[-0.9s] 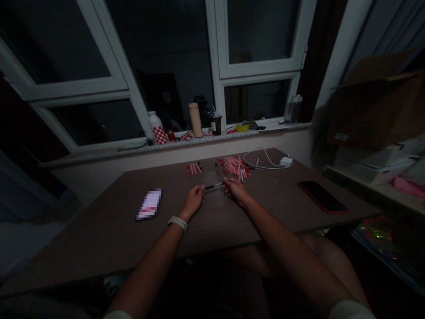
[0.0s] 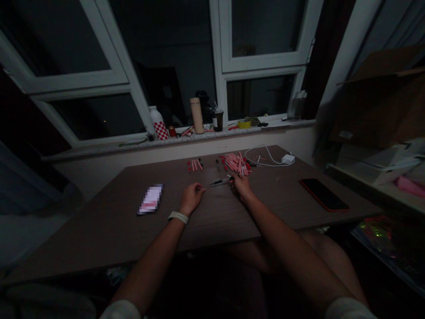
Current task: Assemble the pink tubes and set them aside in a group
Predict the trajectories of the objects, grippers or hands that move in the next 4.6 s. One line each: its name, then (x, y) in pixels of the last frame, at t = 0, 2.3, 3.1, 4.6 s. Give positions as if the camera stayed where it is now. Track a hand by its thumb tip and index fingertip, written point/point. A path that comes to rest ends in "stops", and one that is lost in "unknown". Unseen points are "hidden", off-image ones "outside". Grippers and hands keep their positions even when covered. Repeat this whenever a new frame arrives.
left hand: (204, 189)/(203, 189) (210, 190)/(210, 187) (215, 191)/(214, 192) (211, 184)/(212, 190)

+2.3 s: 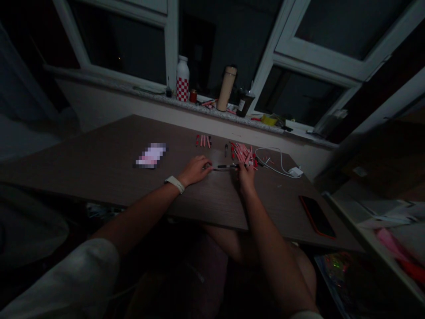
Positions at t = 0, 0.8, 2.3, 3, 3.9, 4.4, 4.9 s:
clear pen barrel with black grip: (225, 167) (221, 168) (220, 165) (215, 167) (218, 168) (218, 168) (211, 169)
right hand: (239, 161)/(235, 167) (235, 160)/(234, 163) (230, 161)/(228, 168) (227, 162)/(226, 169) (227, 161)/(226, 167) (228, 161)/(228, 167) (236, 164)/(232, 171)

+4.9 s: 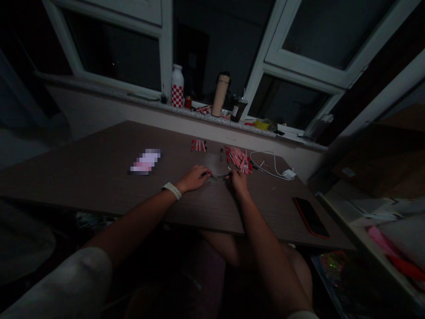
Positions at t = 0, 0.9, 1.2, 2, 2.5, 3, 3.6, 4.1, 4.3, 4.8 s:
clear pen barrel with black grip: (207, 174) (205, 176) (205, 173) (203, 173) (202, 173) (203, 170) (203, 170) (202, 170) (202, 167) (191, 163)
left hand: (210, 175)/(212, 176) (209, 180)/(211, 179) (211, 176)/(210, 175) (210, 171)/(210, 174) (210, 174)/(208, 174) (209, 170)/(210, 171) (211, 171)/(210, 172) (209, 173)/(209, 170) (208, 169)/(208, 168) (196, 163)/(193, 163)

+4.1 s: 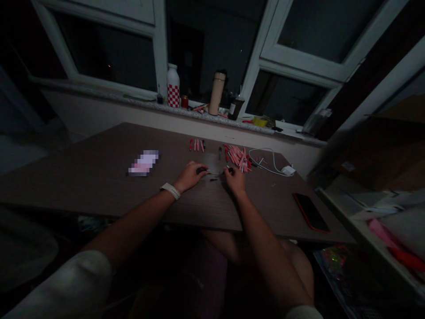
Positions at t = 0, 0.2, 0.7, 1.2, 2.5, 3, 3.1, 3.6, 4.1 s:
clear pen barrel with black grip: (201, 169) (201, 166) (189, 162) (186, 164) (189, 157) (185, 160) (187, 162) (193, 169) hidden
left hand: (208, 172)/(208, 169) (207, 168)/(207, 167) (194, 163)/(192, 163) (192, 164)/(188, 164) (195, 157)/(194, 157) (189, 158)/(189, 158) (193, 162)/(192, 162) (197, 171)/(196, 169) (198, 171)/(195, 171)
right hand: (225, 168)/(225, 174) (226, 168)/(225, 170) (228, 173)/(228, 171) (227, 176)/(226, 174) (231, 169)/(228, 171) (231, 168)/(228, 172) (231, 168)/(228, 171) (225, 172)/(224, 172) (224, 173)/(224, 173)

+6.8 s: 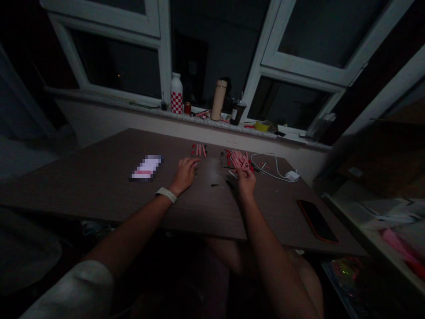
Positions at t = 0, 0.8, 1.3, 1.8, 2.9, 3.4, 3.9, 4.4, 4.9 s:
clear pen barrel with black grip: hidden (198, 172) (201, 171) (203, 171) (203, 171) (204, 171) (209, 177) (209, 177) (213, 172)
thin pen refill: (230, 167) (230, 169) (230, 172) (225, 170) (220, 171) (217, 172) hidden hidden hidden
left hand: (196, 164)/(201, 161) (204, 173)/(204, 170) (207, 172)/(207, 171) (207, 173)/(211, 171) (209, 174)/(209, 172) (209, 175)/(209, 172) (213, 181)/(213, 179) (213, 181)/(213, 178) (209, 173)/(207, 169)
right hand: (238, 166)/(238, 171) (240, 167)/(239, 171) (238, 166)/(238, 172) (234, 167)/(233, 171) (231, 168)/(230, 172) (226, 169)/(226, 173) (213, 178)/(215, 182) (213, 178)/(215, 182) (220, 173)/(222, 177)

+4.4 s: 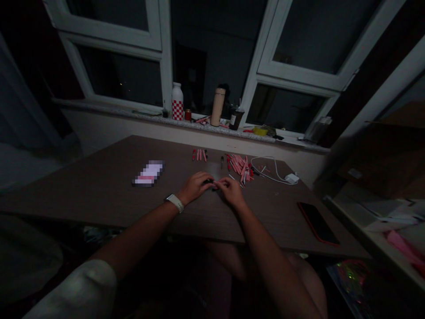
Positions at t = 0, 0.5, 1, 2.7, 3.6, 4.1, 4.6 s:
thin pen refill: hidden hidden hidden hidden (220, 173) (216, 178) (234, 170)
left hand: (214, 185)/(214, 182) (210, 178)/(208, 174) (211, 181)/(211, 177) (199, 180)/(199, 180) (207, 173)/(204, 172) (210, 179)/(207, 178) (196, 179)/(194, 179)
right hand: (214, 182)/(216, 186) (220, 177)/(223, 181) (221, 177)/(224, 180) (244, 171)/(242, 174) (225, 173)/(226, 176) (221, 176)/(222, 179) (241, 169)/(238, 176)

